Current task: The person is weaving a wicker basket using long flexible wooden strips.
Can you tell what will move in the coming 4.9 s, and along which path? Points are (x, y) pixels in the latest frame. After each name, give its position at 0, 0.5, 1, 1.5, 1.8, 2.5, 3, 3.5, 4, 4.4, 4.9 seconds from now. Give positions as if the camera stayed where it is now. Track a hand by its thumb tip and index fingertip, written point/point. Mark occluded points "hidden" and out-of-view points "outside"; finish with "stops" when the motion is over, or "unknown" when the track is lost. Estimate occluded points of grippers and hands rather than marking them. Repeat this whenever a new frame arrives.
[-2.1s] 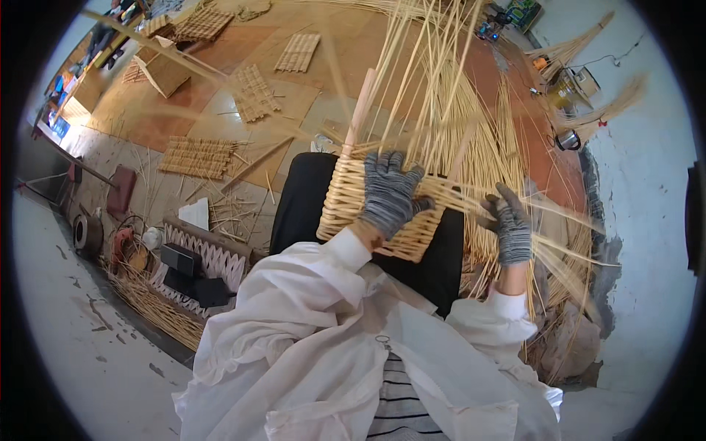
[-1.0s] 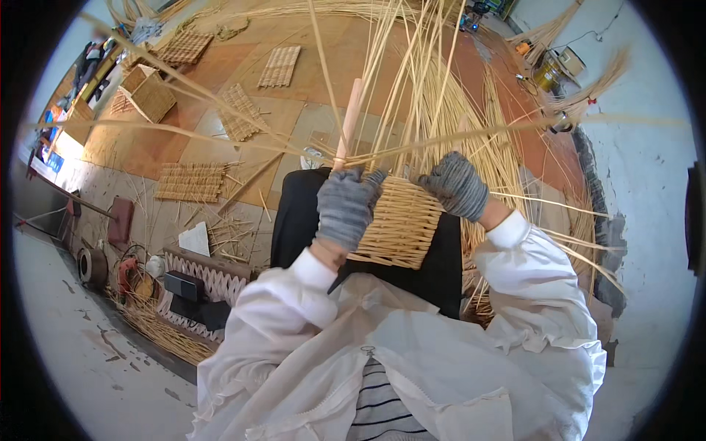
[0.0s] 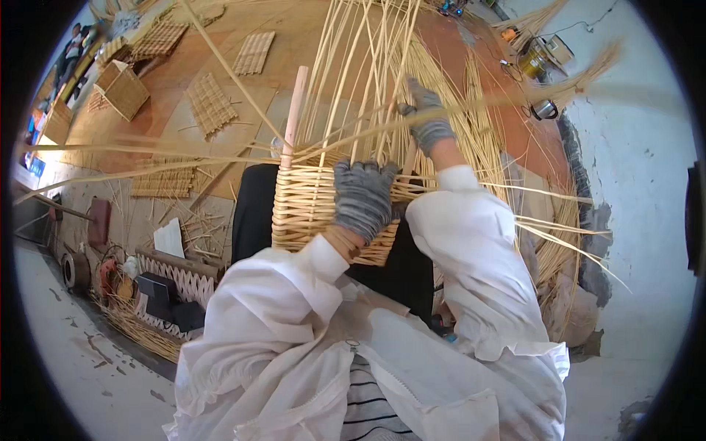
partly woven wicker basket: (334, 209) (334, 206) (340, 211) (347, 210) (329, 207) (345, 212) (349, 205) (353, 205) (340, 206) (349, 207) (341, 209)
left hand: (408, 204)/(390, 168) (424, 192)/(428, 181) (359, 165)/(362, 163) (348, 200)/(346, 182) (303, 178)/(289, 167) (296, 182)/(282, 169) (379, 172)/(373, 173) (397, 114)/(405, 93) (396, 205)/(388, 177) (411, 201)/(403, 175) (403, 202)/(393, 176)
right hand: (413, 104)/(416, 86) (472, 139)/(457, 127) (402, 199)/(408, 172) (406, 193)/(422, 165) (319, 156)/(312, 139) (461, 167)/(449, 173) (416, 170)/(413, 160) (368, 194)/(387, 179) (415, 191)/(414, 177) (433, 189)/(428, 179) (448, 180)/(447, 176)

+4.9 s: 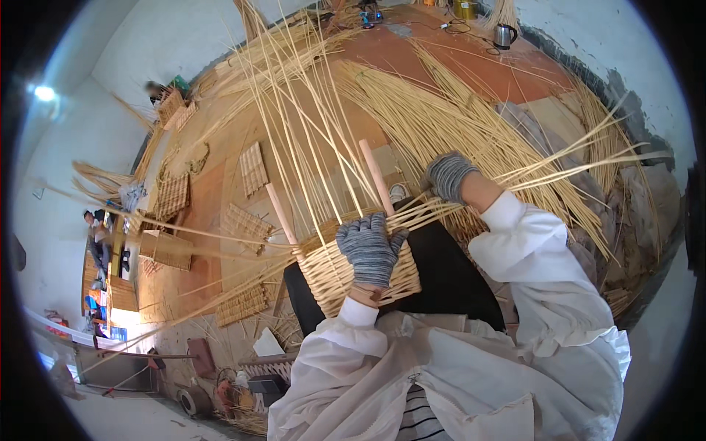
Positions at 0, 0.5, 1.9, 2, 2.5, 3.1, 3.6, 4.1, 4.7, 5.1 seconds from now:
left hand: (401, 229)/(380, 215) (350, 223)/(351, 223) (411, 237)/(381, 208) (416, 230)/(387, 201) (321, 255)/(309, 254) (328, 246)/(309, 241) (316, 235)/(302, 243) (382, 233)/(353, 215) (385, 229)/(358, 215) (319, 255)/(292, 231)
right hand: (429, 185)/(429, 182) (394, 199)/(383, 183) (427, 222)/(422, 215) (416, 204)/(413, 194) (311, 259)/(308, 251) (332, 234)/(333, 231) (320, 171)/(324, 167) (363, 174)/(354, 162) (415, 171)/(414, 153) (322, 239)/(329, 231)

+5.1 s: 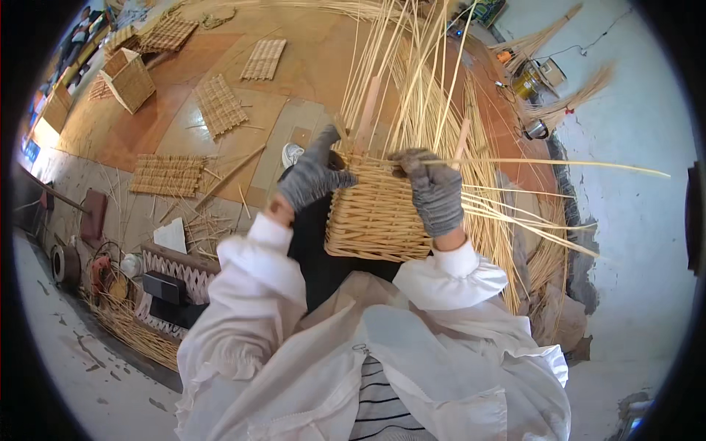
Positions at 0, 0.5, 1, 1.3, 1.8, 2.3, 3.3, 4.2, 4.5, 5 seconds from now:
partly woven wicker basket: (378, 212) (381, 210) (377, 209) (374, 212) (367, 215) (359, 212) (362, 215) (371, 208) stops
left hand: (352, 178)/(337, 137) (346, 172)/(360, 136) (390, 195)/(377, 163) (404, 199)/(396, 167) (422, 212)/(414, 184) (320, 175)/(317, 164) (408, 194)/(393, 173) (340, 183)/(328, 165) stops
right hand: (405, 166)/(401, 164) (430, 184)/(423, 183) (414, 141)/(411, 142) (441, 157)/(441, 153) (444, 194)/(449, 178) (377, 168)/(371, 164) (453, 177)/(454, 163) (423, 181)/(413, 178) (407, 180)/(400, 167) (412, 153)/(398, 147)

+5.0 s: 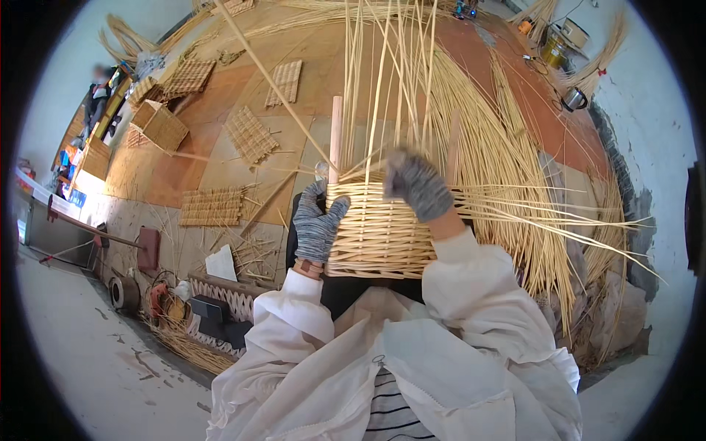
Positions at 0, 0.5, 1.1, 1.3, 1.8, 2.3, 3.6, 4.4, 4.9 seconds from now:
partly woven wicker basket: (379, 226) (373, 226) (380, 223) (371, 229) (376, 228) (378, 224) (372, 219) (362, 210) (378, 226)
left hand: (345, 200)/(331, 186) (405, 199)/(382, 168) (409, 206)/(401, 185) (348, 199)/(331, 184) (347, 192)/(343, 178) (414, 200)/(394, 174) (365, 195)/(350, 178) (339, 164)/(353, 151) (351, 174)/(357, 168)
right hand: (404, 163)/(393, 158) (395, 122)/(388, 113) (444, 167)/(448, 139) (382, 200)/(381, 191) (396, 166)/(392, 162) (435, 147)/(431, 135) (331, 185)/(333, 179) (337, 100)/(349, 103) (353, 157)/(359, 135)

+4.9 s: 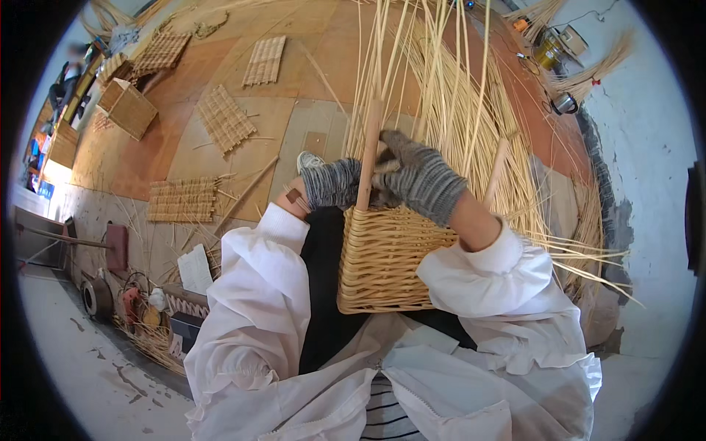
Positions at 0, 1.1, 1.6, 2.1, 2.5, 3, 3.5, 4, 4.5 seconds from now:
partly woven wicker basket: (392, 256) (398, 250) (389, 238) (412, 241) (406, 243) (408, 245) (420, 243) (403, 243) (410, 246)
left hand: (360, 190)/(366, 183) (429, 230)/(417, 202) (462, 253)/(449, 218) (409, 228)/(372, 179) (397, 224)/(374, 193) (394, 196)/(384, 186) (392, 205)/(361, 183) (397, 206)/(379, 178) (356, 236)/(340, 213)
right hand: (370, 178)/(374, 146) (449, 167)/(453, 143) (482, 183)/(491, 150) (388, 127)/(407, 128) (370, 192)/(378, 181) (427, 188)/(427, 179) (424, 188)/(438, 145) (402, 72)/(414, 81) (544, 228)/(542, 215)

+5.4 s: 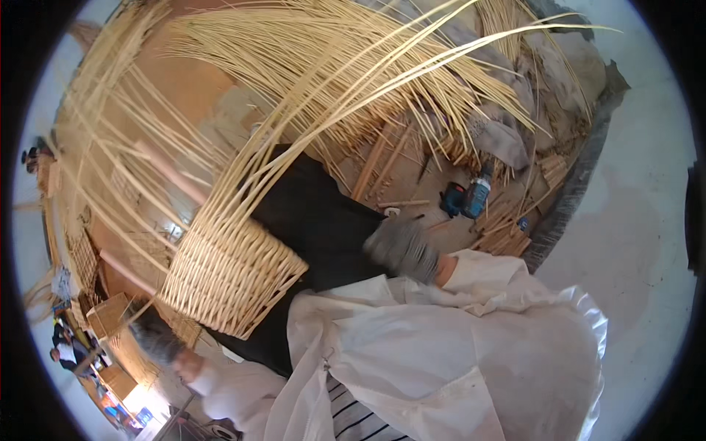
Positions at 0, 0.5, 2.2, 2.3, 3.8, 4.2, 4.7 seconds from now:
partly woven wicker basket: (229, 270) (232, 284) (211, 264) (211, 264) (130, 246) (121, 255) (138, 261)
tape measure: (392, 212) hidden (125, 167) (122, 171) hidden hidden hidden
left hand: (137, 317)/(135, 297) (124, 313)/(133, 291) (106, 244)/(113, 243) (107, 248)/(115, 245) (126, 235)/(141, 218) (92, 170)/(99, 148) (141, 111)/(136, 81)
right hand: (390, 241)/(383, 232) (408, 225)/(411, 223) (188, 90)/(204, 82) (185, 96)/(198, 88) (145, 33)/(160, 14) outside outside/(103, 404)

